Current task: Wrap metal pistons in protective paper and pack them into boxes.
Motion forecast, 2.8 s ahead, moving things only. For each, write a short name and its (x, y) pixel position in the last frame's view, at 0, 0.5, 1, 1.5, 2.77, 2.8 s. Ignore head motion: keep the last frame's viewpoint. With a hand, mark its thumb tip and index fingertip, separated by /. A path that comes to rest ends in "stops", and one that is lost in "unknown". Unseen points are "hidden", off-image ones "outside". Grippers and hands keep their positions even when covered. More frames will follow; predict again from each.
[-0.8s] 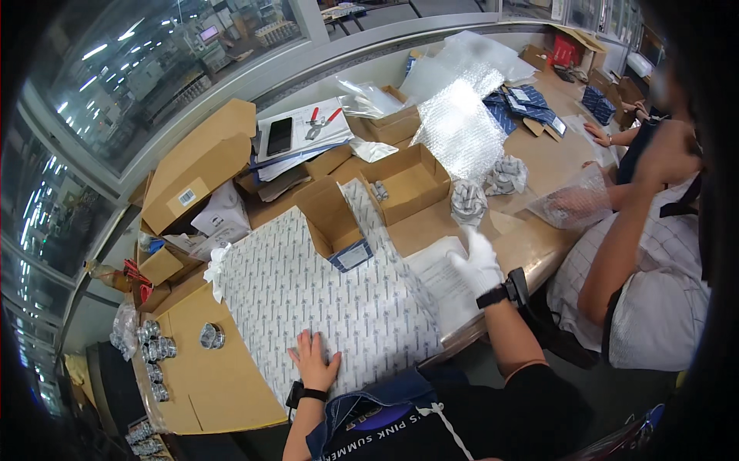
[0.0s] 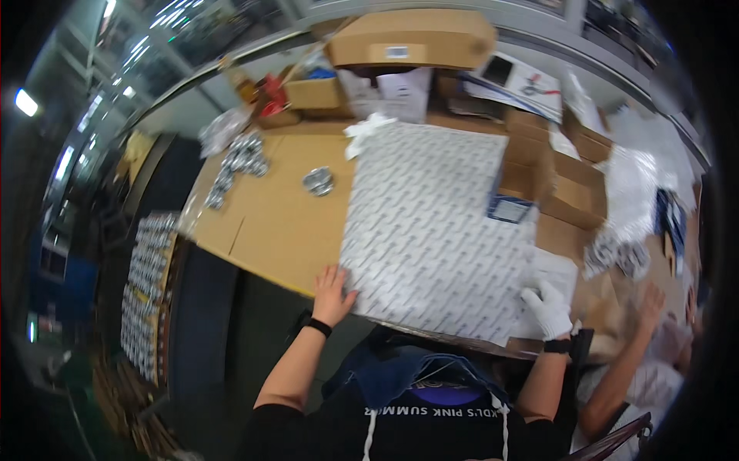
shiny metal piston: (319, 181) (319, 181) (321, 184) (402, 244) (460, 267) (462, 266)
left hand: (353, 294)/(342, 271) (338, 290)/(327, 260) (334, 291)/(321, 257) (320, 286)/(308, 257) (384, 316)/(393, 308) (384, 314)/(391, 308)
right hand: (520, 292)/(523, 285) (402, 230)/(400, 189) (317, 186)/(321, 187) (405, 256)/(415, 250) (459, 281)/(470, 254) (458, 282)/(467, 257)

